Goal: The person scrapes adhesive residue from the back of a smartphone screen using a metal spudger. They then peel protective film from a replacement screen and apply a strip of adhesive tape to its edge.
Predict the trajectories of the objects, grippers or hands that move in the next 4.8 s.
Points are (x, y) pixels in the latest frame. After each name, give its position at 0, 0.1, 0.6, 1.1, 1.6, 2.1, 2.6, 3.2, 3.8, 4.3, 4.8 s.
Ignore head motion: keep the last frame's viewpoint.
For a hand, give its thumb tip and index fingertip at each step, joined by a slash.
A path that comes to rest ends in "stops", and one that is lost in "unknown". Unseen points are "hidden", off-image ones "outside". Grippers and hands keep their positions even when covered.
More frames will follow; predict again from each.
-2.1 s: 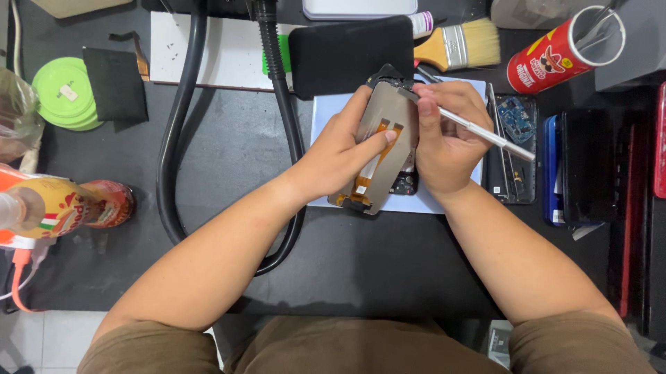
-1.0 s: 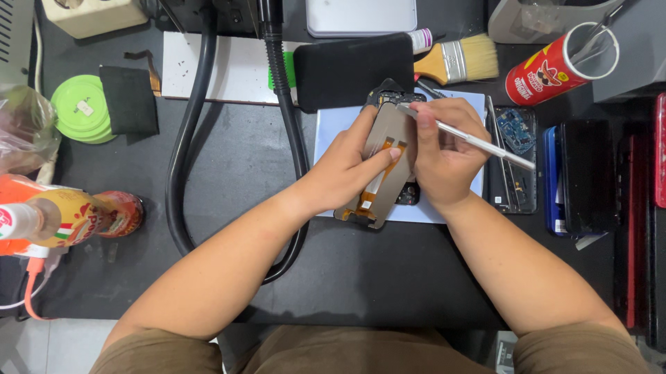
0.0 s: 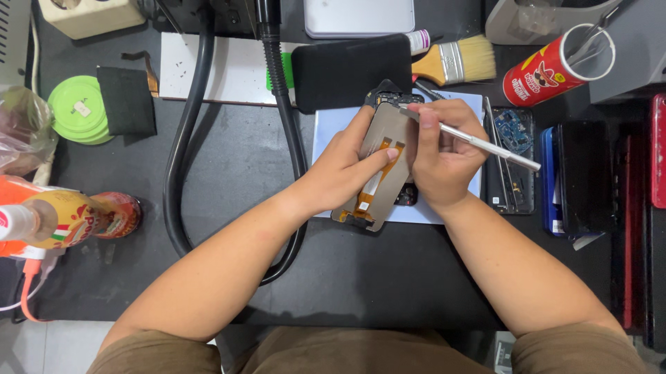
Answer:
smartphone screen with orange flex cable: (378, 166) (379, 167) (353, 120) (350, 119) (359, 122) (329, 104) (331, 102) (343, 90) (412, 117) (380, 120) (386, 122)
silver metal spudger: (471, 140) (470, 140) (451, 146) (432, 163) (437, 157) (422, 175) (425, 171) (447, 160) (487, 137) (449, 155) (451, 155)
left hand: (394, 151)/(392, 120) (393, 153)/(392, 122) (361, 102)/(354, 68) (364, 105)/(343, 72) (372, 113)/(346, 73) (327, 79)/(323, 57) (334, 83)/(317, 53) (337, 86)/(309, 47) (373, 121)/(365, 81) (369, 106)/(380, 95) (379, 115)/(382, 98)
right hand: (422, 113)/(422, 116) (422, 114)/(422, 114) (430, 113)/(432, 112) (390, 141)/(417, 140) (396, 128)/(414, 138) (382, 167)/(412, 169) (385, 159)/(412, 161) (421, 126)/(441, 135) (466, 91)/(488, 108) (400, 141)/(440, 131) (411, 132)/(441, 135)

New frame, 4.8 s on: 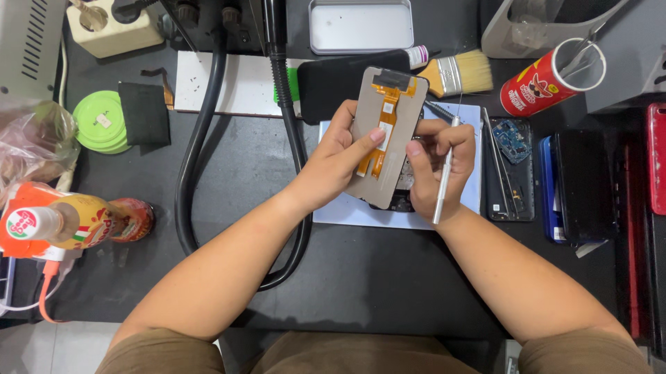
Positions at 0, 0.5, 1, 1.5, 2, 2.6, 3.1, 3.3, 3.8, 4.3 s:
smartphone screen with orange flex cable: (384, 137) (377, 130) (372, 127) (372, 127) (369, 126) (366, 126) (362, 124) (369, 128) (340, 109) (373, 126)
silver metal spudger: (446, 168) (463, 158) (438, 172) (440, 169) (439, 170) (437, 169) (436, 169) (439, 168) (428, 174) (430, 175)
left hand: (377, 131)/(381, 116) (370, 123)/(373, 111) (366, 122)/(364, 107) (365, 123)/(363, 108) (363, 120)/(361, 105) (359, 118)/(357, 105) (358, 118)/(357, 102) (362, 124)/(358, 109) (333, 107)/(332, 91) (382, 143)/(362, 103)
right hand: (408, 147)/(436, 150) (422, 130)/(454, 135) (397, 154)/(429, 153) (397, 154)/(428, 152) (395, 157)/(426, 155) (394, 156)/(423, 153) (396, 155)/(423, 154) (397, 151)/(424, 153) (384, 162)/(416, 160) (399, 147)/(424, 159)

